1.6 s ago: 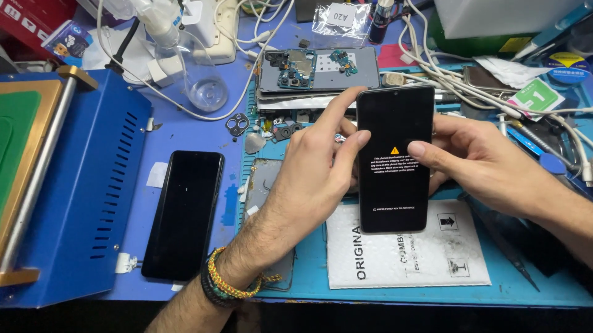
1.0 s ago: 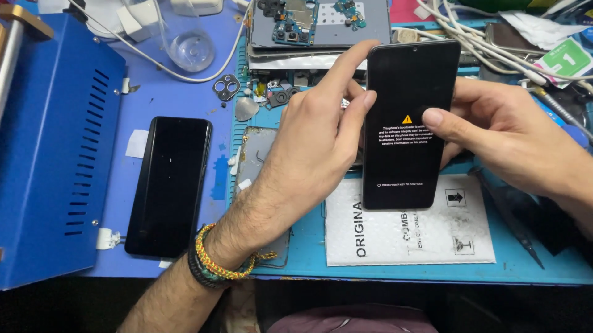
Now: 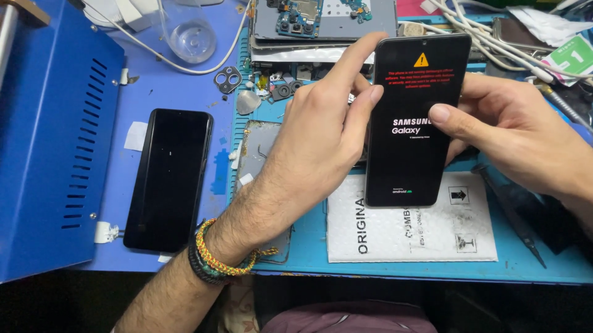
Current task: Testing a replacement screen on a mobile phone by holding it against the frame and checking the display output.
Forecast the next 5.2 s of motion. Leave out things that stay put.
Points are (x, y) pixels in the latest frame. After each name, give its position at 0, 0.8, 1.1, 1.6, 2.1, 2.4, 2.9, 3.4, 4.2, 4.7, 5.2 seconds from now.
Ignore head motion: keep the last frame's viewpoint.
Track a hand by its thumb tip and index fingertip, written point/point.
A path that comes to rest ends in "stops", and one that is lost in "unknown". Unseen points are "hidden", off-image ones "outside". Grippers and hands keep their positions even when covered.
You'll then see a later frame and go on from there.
left hand: (371, 91)/(383, 36) (370, 91)/(384, 37) (372, 91)/(384, 37) (371, 91)/(384, 37) (372, 91)/(384, 38) (372, 91)/(384, 36) (371, 93)/(378, 23) (373, 96)/(389, 45) (370, 95)/(378, 42) stops

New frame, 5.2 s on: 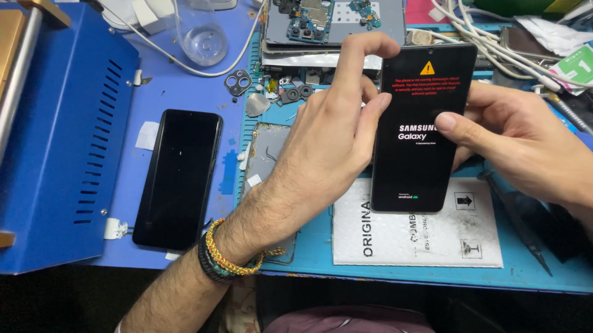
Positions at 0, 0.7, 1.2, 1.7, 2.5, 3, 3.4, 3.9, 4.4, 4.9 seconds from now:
left hand: (379, 100)/(389, 52) (382, 98)/(372, 58) (380, 100)/(393, 44) stops

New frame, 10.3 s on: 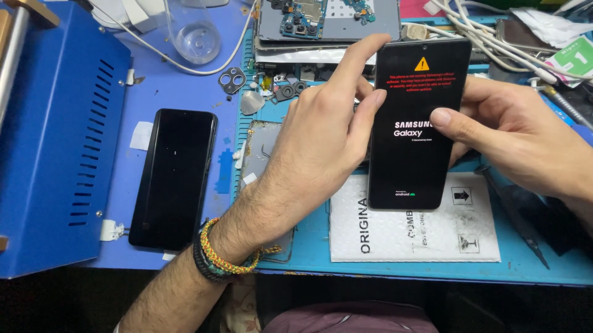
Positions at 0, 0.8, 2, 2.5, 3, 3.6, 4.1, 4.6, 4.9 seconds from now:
left hand: (374, 96)/(386, 39) (375, 98)/(387, 35) (384, 109)/(421, 46) (383, 110)/(420, 44) (382, 111)/(417, 48) (382, 110)/(419, 46) (383, 111)/(418, 55) (388, 106)/(372, 21) (390, 107)/(384, 42)

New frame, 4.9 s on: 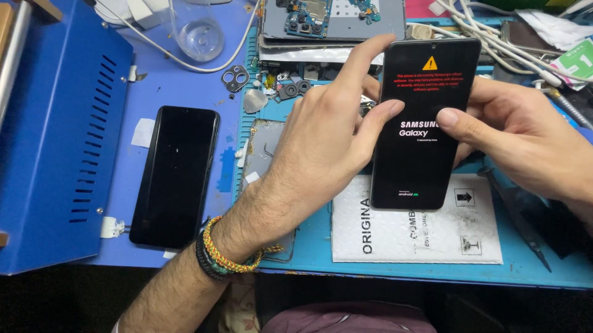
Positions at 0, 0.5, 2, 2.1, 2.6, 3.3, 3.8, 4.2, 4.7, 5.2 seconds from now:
lit Samsung phone screen: (421, 125) (420, 125) (419, 128) (420, 128) (416, 137) stops
left hand: (395, 107)/(391, 40) (379, 98)/(391, 32) (372, 73)/(384, 82) (374, 69)/(382, 85) (368, 65)/(394, 59) (369, 68)/(399, 56) (370, 68)/(399, 56) (372, 68)/(400, 56) (373, 67)/(401, 56) (370, 69)/(396, 57)
right hand: (443, 118)/(418, 97) (443, 117)/(418, 96) (442, 122)/(415, 102) (443, 123)/(416, 103) (439, 129)/(412, 113) (439, 128)/(413, 113) (439, 127)/(413, 114) (440, 128)/(413, 115) (439, 128)/(413, 111) (439, 128)/(413, 110)

